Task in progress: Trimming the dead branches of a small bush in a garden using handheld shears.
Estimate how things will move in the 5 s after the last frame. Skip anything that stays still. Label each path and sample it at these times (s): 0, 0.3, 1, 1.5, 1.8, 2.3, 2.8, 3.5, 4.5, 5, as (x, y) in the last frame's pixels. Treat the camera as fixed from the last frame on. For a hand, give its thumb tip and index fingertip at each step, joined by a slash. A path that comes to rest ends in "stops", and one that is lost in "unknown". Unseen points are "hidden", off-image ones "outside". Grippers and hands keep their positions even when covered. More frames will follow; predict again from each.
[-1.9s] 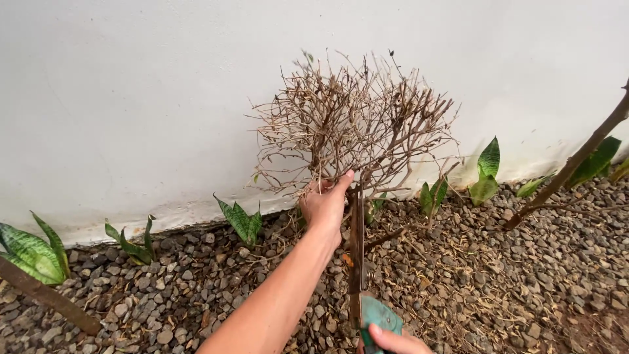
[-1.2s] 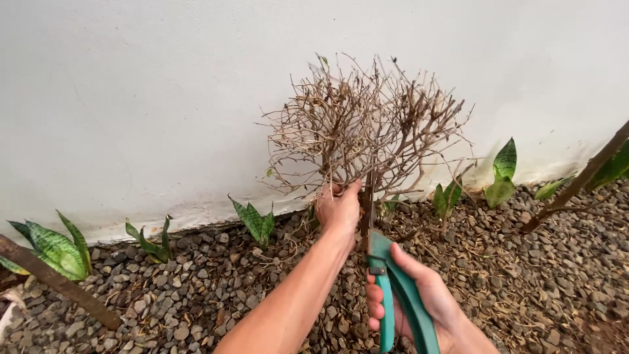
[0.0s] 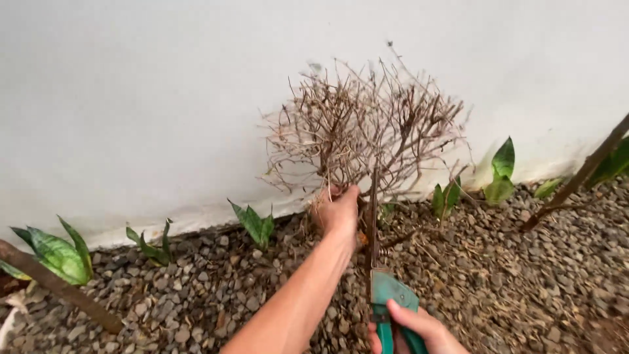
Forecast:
green-handled garden shears: (385, 283) (400, 293) (495, 245) (584, 199) outside outside outside (604, 240) (467, 216) (465, 218)
left hand: (356, 187)/(338, 187) (361, 190)/(341, 187) (400, 197)/(392, 199) (447, 126)/(449, 128) outside outside outside (534, 239)/(534, 241) (392, 193)/(350, 206) (370, 175)/(387, 198)
right hand: (391, 298)/(382, 313) (417, 311)/(401, 325) unknown

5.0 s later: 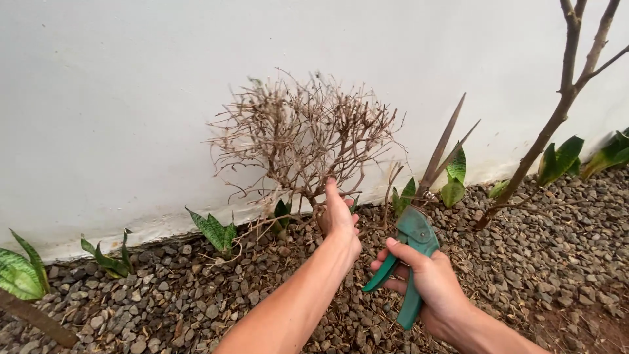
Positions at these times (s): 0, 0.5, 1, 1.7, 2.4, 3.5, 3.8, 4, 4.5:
green-handled garden shears: (414, 219) (403, 218) (404, 223) (402, 231) (373, 190) hidden hidden hidden (288, 290)
left hand: (329, 179)/(348, 202) (337, 187)/(349, 203) (338, 195)/(348, 196) (305, 185)/(295, 198) (326, 192)/(322, 193) (290, 208)/(299, 223) (273, 193)/(289, 187) (292, 195)/(295, 177) (302, 198)/(300, 185)
right hand: (392, 240)/(387, 247) (382, 240)/(377, 245) (383, 246)/(377, 255) (377, 256)/(374, 266) (348, 213)/(342, 219) unknown

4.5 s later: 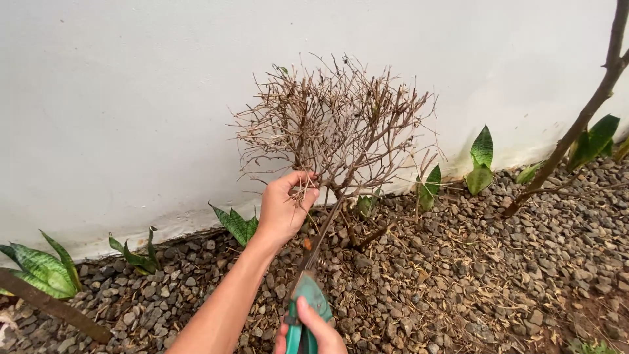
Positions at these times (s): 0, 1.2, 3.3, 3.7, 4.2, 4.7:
green-handled garden shears: (307, 283) (332, 238) hidden (462, 235) (513, 219) outside
left hand: (317, 190)/(314, 176) (323, 193)/(317, 183) (335, 205)/(336, 218) (395, 202)/(391, 191) (434, 188)/(430, 175) outside
right hand: (301, 297)/(287, 316) (340, 239)/(319, 271) unknown

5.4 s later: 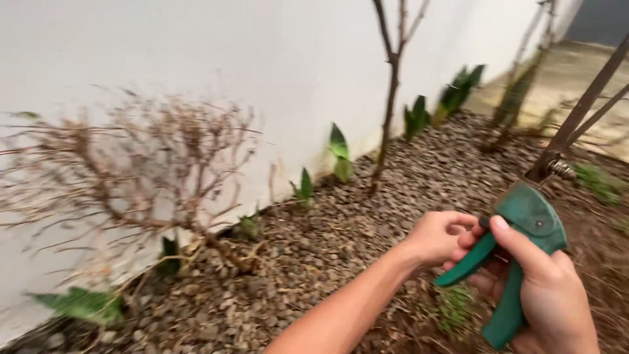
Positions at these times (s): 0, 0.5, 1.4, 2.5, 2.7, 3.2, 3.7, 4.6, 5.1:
green-handled garden shears: (526, 201) (324, 229) (261, 222) (438, 173) (523, 203) (424, 218) (353, 245) (354, 156) (269, 194)
left hand: (476, 237)/(483, 232) (205, 208)/(212, 206) (169, 172)/(167, 174) (337, 190)/(343, 201) (404, 209)/(408, 220) (355, 191)/(358, 195) (169, 193)/(184, 204) (125, 178)/(133, 180) (102, 188)/(139, 171)
right hand: (499, 218)/(480, 225) (306, 252)/(305, 253) (234, 244)/(235, 258) (403, 187)/(394, 190) (481, 202)/(464, 210) (404, 237)/(401, 232) (341, 268)/(350, 270) (379, 174)/(381, 159) (295, 201)/(314, 201)

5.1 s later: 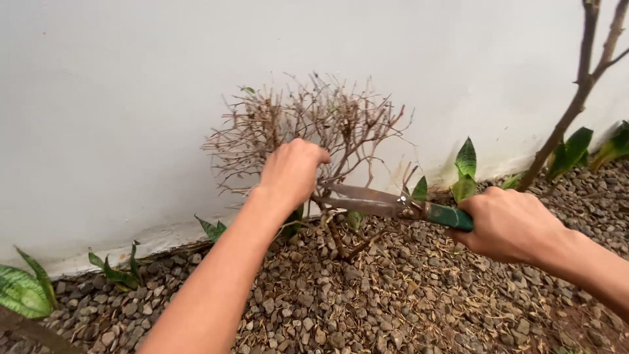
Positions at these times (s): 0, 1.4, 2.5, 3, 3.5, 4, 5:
green-handled garden shears: (429, 211) (436, 219) (468, 240) (444, 245) (437, 268) (436, 319) outside
left hand: (302, 163)/(328, 157) (314, 166)/(326, 169) (310, 178)/(309, 179) (310, 189)/(308, 192) (324, 202)/(323, 202) (485, 268)/(479, 272) (433, 267)/(423, 293)
right hand: (458, 227)/(478, 235) (451, 249)/(484, 252) (477, 269)/(511, 279) (457, 273)/(490, 286) (443, 292)/(468, 308) (440, 339)/outside outside

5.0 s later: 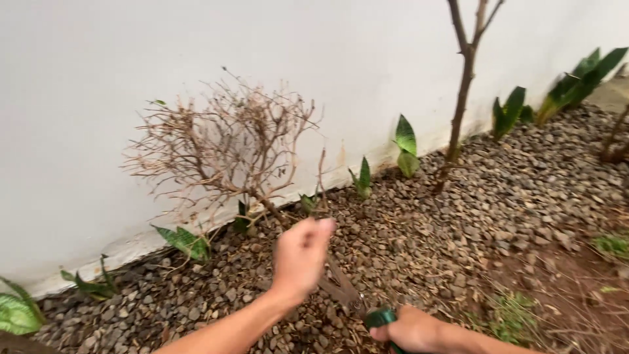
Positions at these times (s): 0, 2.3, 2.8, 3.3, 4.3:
green-handled garden shears: (371, 315) hidden hidden (228, 263) (227, 248)
left hand: (330, 226)/(325, 250) (242, 243)/(238, 231) (138, 121)/(144, 117) (225, 162)/(224, 164) (219, 167)/(218, 170)

